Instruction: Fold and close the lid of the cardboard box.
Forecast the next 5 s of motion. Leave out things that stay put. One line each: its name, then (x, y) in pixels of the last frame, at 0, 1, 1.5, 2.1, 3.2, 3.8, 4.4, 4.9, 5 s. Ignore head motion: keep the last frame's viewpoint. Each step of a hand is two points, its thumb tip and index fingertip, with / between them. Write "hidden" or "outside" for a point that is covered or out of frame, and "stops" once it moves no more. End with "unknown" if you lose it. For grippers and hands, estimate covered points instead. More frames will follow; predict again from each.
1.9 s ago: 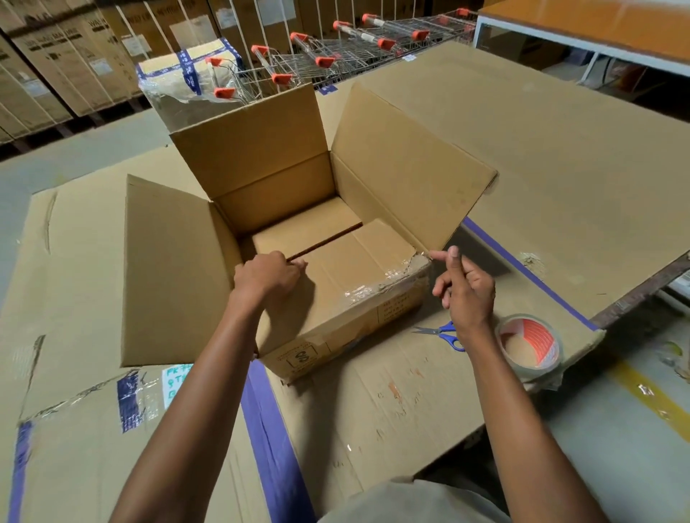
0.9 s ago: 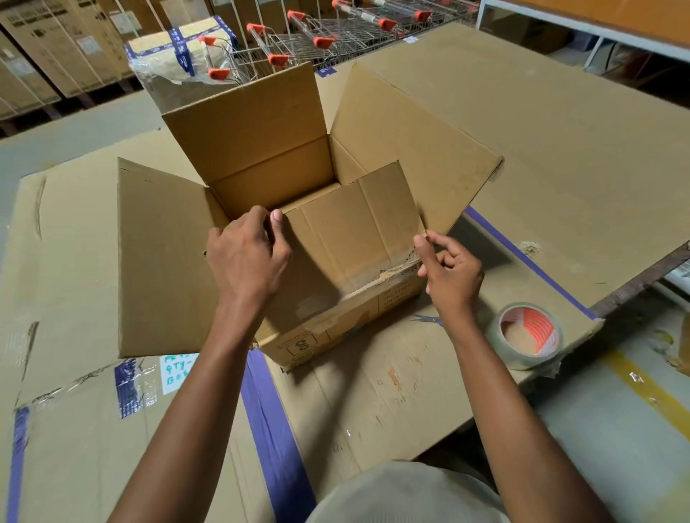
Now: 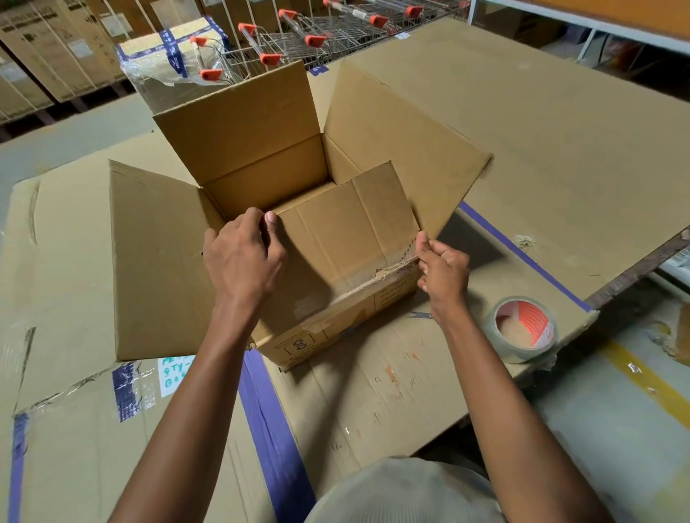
left hand: (265, 211)/(262, 236) (260, 213)/(258, 236) (261, 213)/(258, 236) (261, 228)/(262, 243) (269, 230)/(267, 241) (263, 237)/(261, 245) (269, 243)/(265, 247) (265, 239)/(265, 242) (264, 240)/(266, 243)
right hand: (424, 232)/(414, 243) (420, 255)/(424, 250) (424, 253)/(443, 240) (411, 260)/(430, 237) (433, 246)/(418, 245) (418, 261)/(409, 242) (439, 260)/(405, 244) (329, 323)/(319, 299) (318, 321)/(308, 315)

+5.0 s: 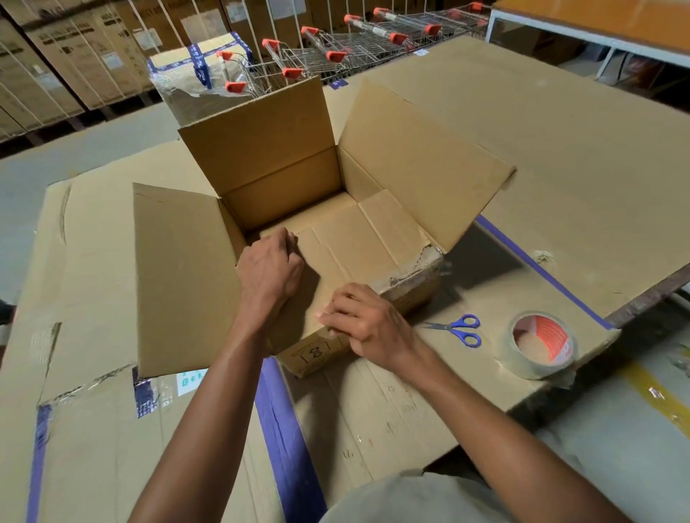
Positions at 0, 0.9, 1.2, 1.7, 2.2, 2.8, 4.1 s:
left hand: (285, 246)/(286, 249) (286, 252)/(286, 253) (289, 252)/(288, 253) (300, 255)/(292, 248) (178, 35)/outside unknown
right hand: (335, 327)/(325, 321) (364, 286)/(360, 282) (393, 300)/(356, 296) (374, 284)/(376, 284) (336, 92)/(338, 49) unknown

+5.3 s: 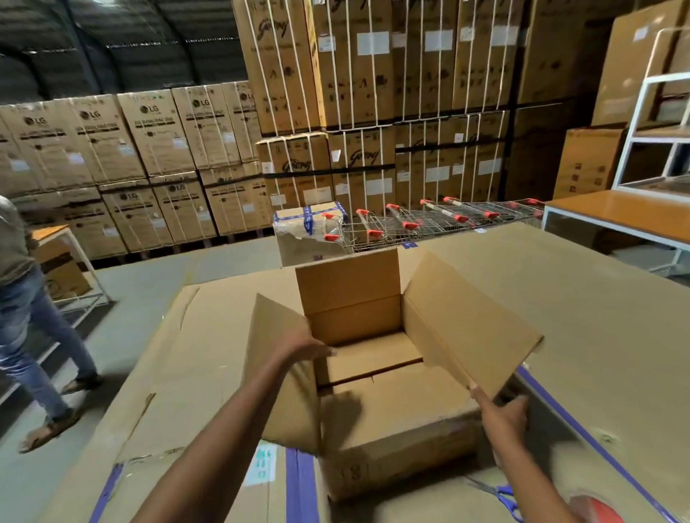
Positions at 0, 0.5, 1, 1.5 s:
brown cardboard box: (379, 388) (387, 371) (367, 385) (390, 379)
left hand: (334, 355)/(317, 339) (341, 302)/(337, 313) (316, 337)/(265, 345) (409, 453)/(393, 451)
right hand: (472, 386)/(521, 393) (476, 379)/(510, 384) (452, 400)/(436, 385) (435, 434)/(430, 415)

